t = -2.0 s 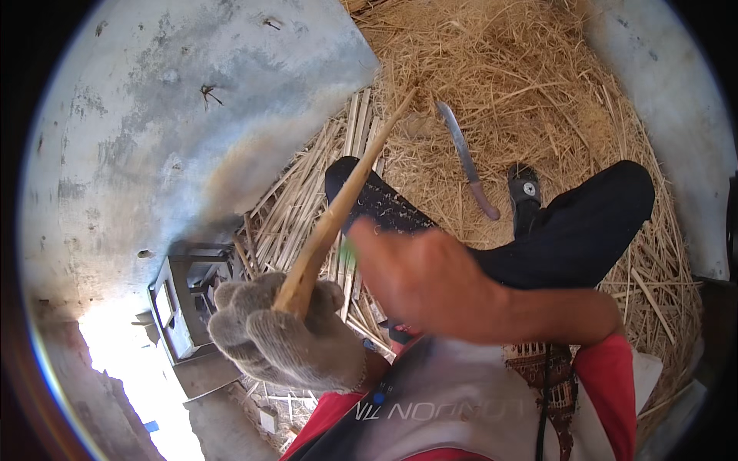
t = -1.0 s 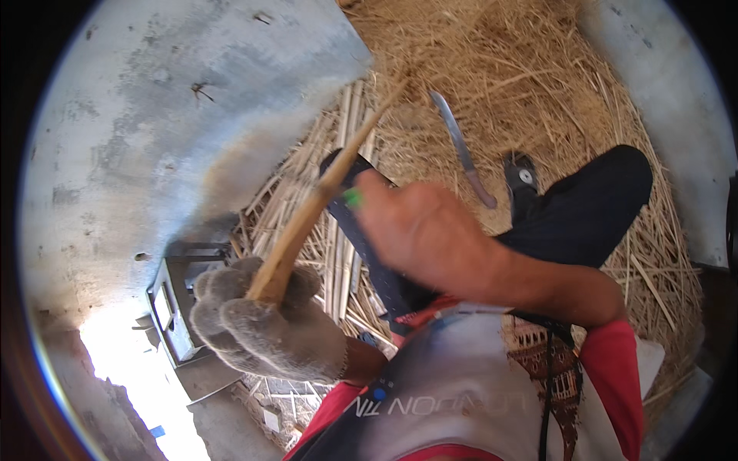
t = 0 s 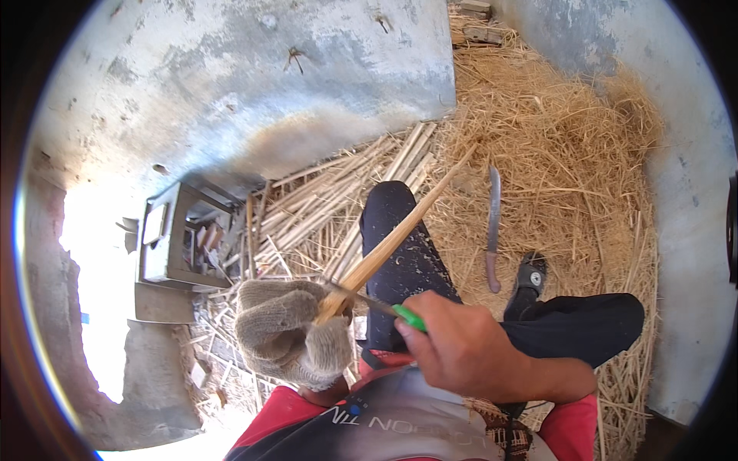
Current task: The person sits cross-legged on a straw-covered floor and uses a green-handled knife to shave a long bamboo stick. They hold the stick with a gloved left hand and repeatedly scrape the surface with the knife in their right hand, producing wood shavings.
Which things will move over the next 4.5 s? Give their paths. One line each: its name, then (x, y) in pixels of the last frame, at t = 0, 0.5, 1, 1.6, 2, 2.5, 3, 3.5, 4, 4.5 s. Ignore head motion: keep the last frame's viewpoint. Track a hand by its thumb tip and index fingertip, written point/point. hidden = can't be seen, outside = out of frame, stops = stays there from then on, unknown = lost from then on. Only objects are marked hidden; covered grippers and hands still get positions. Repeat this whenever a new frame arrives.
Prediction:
long bamboo stick: (392, 241) (429, 247) (451, 247) (429, 263) (420, 273) (414, 275) (406, 259) (405, 263) (415, 266) (402, 258)
green-handled knife: (397, 311) (431, 249) (409, 288) (428, 279) (413, 298) (426, 274) (435, 247) (378, 315) (373, 297) (390, 266)
left hand: (337, 318)/(290, 303) (365, 339)/(318, 317) (367, 343)/(328, 323) (363, 353)/(334, 321) (355, 355)/(329, 324) (358, 350)/(332, 319) (332, 338)/(317, 309) (330, 342)/(308, 301) (341, 352)/(319, 308) (319, 333)/(298, 295)
right hand: (411, 311)/(420, 300) (427, 286)/(439, 284) (416, 293)/(429, 290) (420, 302)/(430, 290) (415, 317)/(427, 312) (422, 296)/(435, 294) (434, 269)/(447, 265) (400, 308)/(419, 303) (399, 301)/(415, 295) (405, 284)/(419, 282)

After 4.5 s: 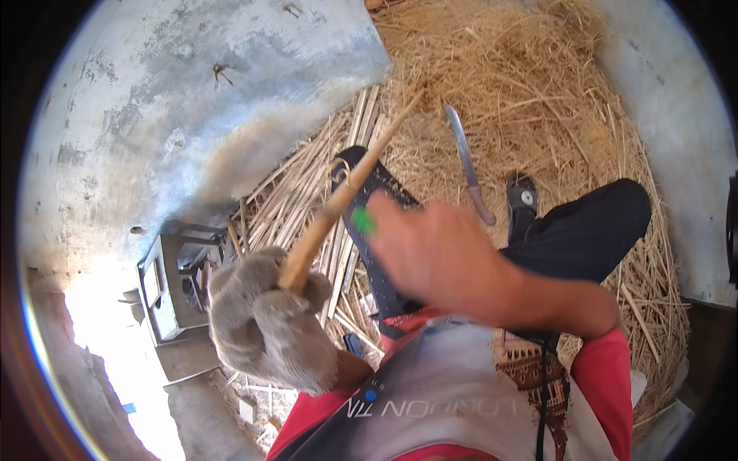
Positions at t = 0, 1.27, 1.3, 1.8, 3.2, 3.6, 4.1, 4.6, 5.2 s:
long bamboo stick: (345, 194) (361, 192) (365, 192) (363, 187) (346, 179) (335, 194) (319, 206) (342, 209) (359, 203)
green-handled knife: (359, 218) (389, 210) (384, 235) (397, 184) (438, 155) (398, 184) (353, 249) (404, 184) (383, 240)
left hand: (279, 295)/(261, 269) (374, 307)/(339, 283) (370, 306)/(333, 279) (335, 281)/(274, 262) (292, 268)/(238, 255) (302, 276)/(249, 262) (320, 298)/(268, 280) (366, 332)/(325, 301) (346, 334)/(341, 321)
right hand: (379, 232)/(394, 225) (395, 266)/(403, 249) (393, 278)/(399, 258) (396, 211)/(410, 202) (436, 168)/(447, 173) (395, 215)/(409, 212) (364, 259)/(376, 253) (401, 210)/(415, 208) (384, 262)/(405, 256)

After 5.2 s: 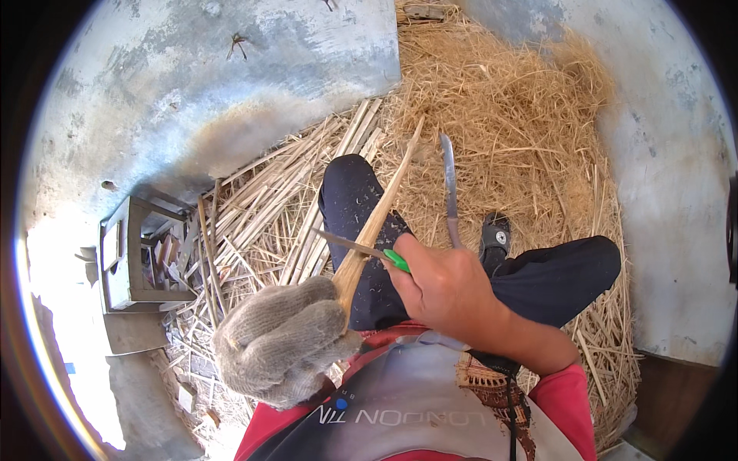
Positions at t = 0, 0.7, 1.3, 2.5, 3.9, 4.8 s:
long bamboo stick: (378, 216) (383, 217) (353, 204) (363, 201) (383, 195) (383, 193)
green-handled knife: (386, 255) (411, 207) (432, 192) (400, 191) (393, 223) (426, 178)
left hand: (341, 343)/(346, 331) (357, 344)/(356, 332) (303, 300)/(262, 264) (351, 331)/(308, 302) (367, 327)/(312, 304) (337, 320)/(290, 293)
right hand: (384, 276)/(406, 274) (404, 229)/(419, 231) (420, 203)/(430, 201) (393, 204)/(408, 207) (400, 235)/(414, 232) (414, 195)/(426, 198)

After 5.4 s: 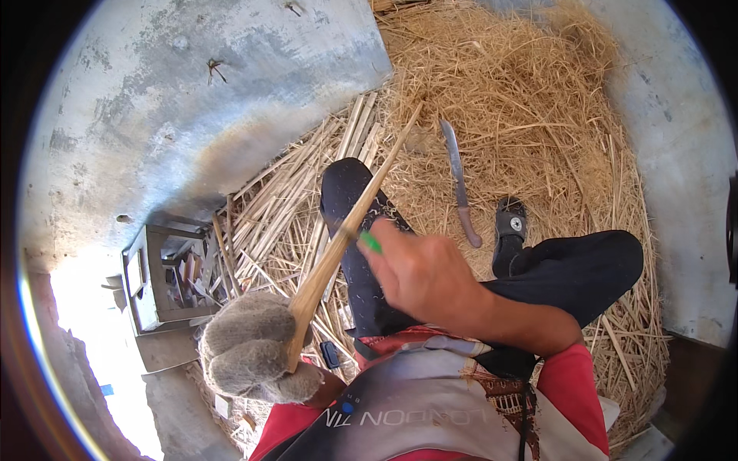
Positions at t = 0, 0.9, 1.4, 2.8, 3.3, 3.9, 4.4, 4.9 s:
long bamboo stick: (346, 233) (347, 235) (335, 225) (330, 210) (334, 211) (352, 225) (407, 240) (396, 247)
green-handled knife: (364, 237) (354, 251) (405, 183) (401, 179) (387, 184) (422, 155) (497, 223) (443, 294)
left hand: (312, 375)/(273, 341) (312, 373)/(270, 337) (289, 368)/(258, 331) (263, 339)/(219, 297) (280, 370)/(226, 318) (331, 364)/(311, 359) (401, 407)/(428, 406) (398, 399)/(419, 403)
right hand: (374, 235)/(392, 232) (370, 249)/(384, 241) (393, 206)/(406, 204) (392, 199)/(407, 201) (387, 195)/(397, 193) (425, 176)/(424, 163) (490, 241)/(486, 233) (435, 301)/(429, 280)

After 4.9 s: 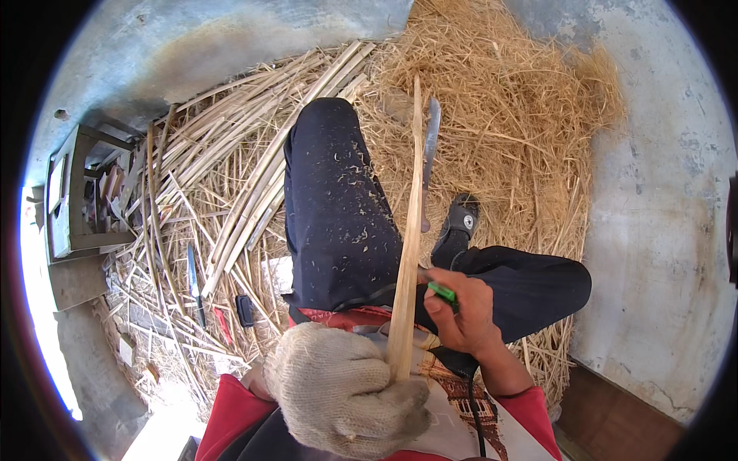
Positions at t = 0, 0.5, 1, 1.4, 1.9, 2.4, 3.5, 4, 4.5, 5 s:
long bamboo stick: (413, 227) (413, 229) (383, 218) (382, 214) (398, 216) (402, 215) (389, 207) (380, 204) (365, 193) (417, 147)
green-handled knife: (434, 287) (416, 264) (391, 300) (393, 255) (411, 271) (412, 259) (383, 259) (407, 182) (390, 206) (346, 221)
left hand: (394, 405)/(429, 412) (377, 401)/(421, 404) (362, 402)/(401, 412) (356, 400)/(387, 408) (368, 388)/(394, 395) (371, 382)/(390, 385) (352, 382)/(359, 372) (355, 371)/(355, 362) (347, 363)/(325, 355) (303, 363)/(272, 335)
right hand: (422, 293)/(421, 268) (407, 287)/(415, 273) (390, 287)/(396, 275) (388, 244)/(397, 240) (393, 291)/(400, 280) (398, 266)/(413, 265) (385, 256)/(396, 255) (393, 212)/(404, 214) (381, 226)/(391, 211) (361, 216)/(375, 202)

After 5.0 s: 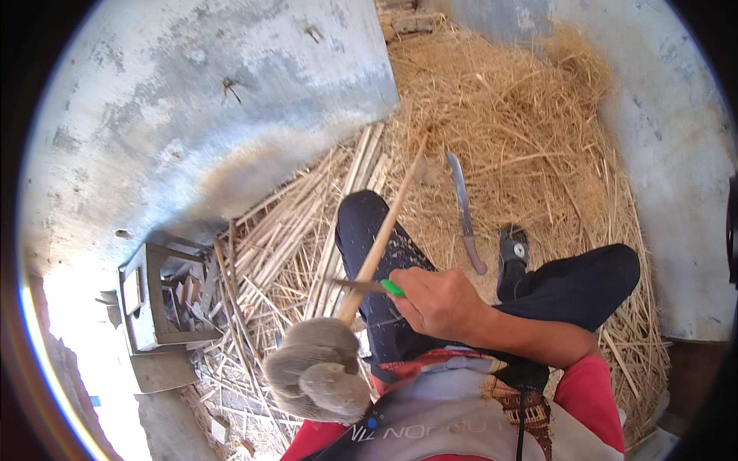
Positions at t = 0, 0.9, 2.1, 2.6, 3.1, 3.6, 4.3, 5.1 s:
long bamboo stick: (384, 232) (406, 220) (406, 238) (397, 249) (411, 239) (404, 239) (393, 241) (412, 239)
green-handled knife: (384, 287) (413, 239) (409, 268) (402, 257) (411, 262) (402, 298) (427, 230) (419, 298)
left hand: (339, 367)/(326, 358) (348, 341)/(340, 336) (348, 355)/(320, 325) (361, 359)/(330, 331) (380, 377)/(346, 347) (364, 362)/(330, 334) (379, 365)/(343, 339) (379, 360)/(340, 335)
right hand: (394, 281)/(402, 267) (413, 268)/(423, 258) (419, 289)/(427, 272) (424, 286)/(426, 269) (425, 304)/(426, 285) (429, 304)/(422, 287) (427, 274)/(433, 259) (429, 322)/(435, 308)

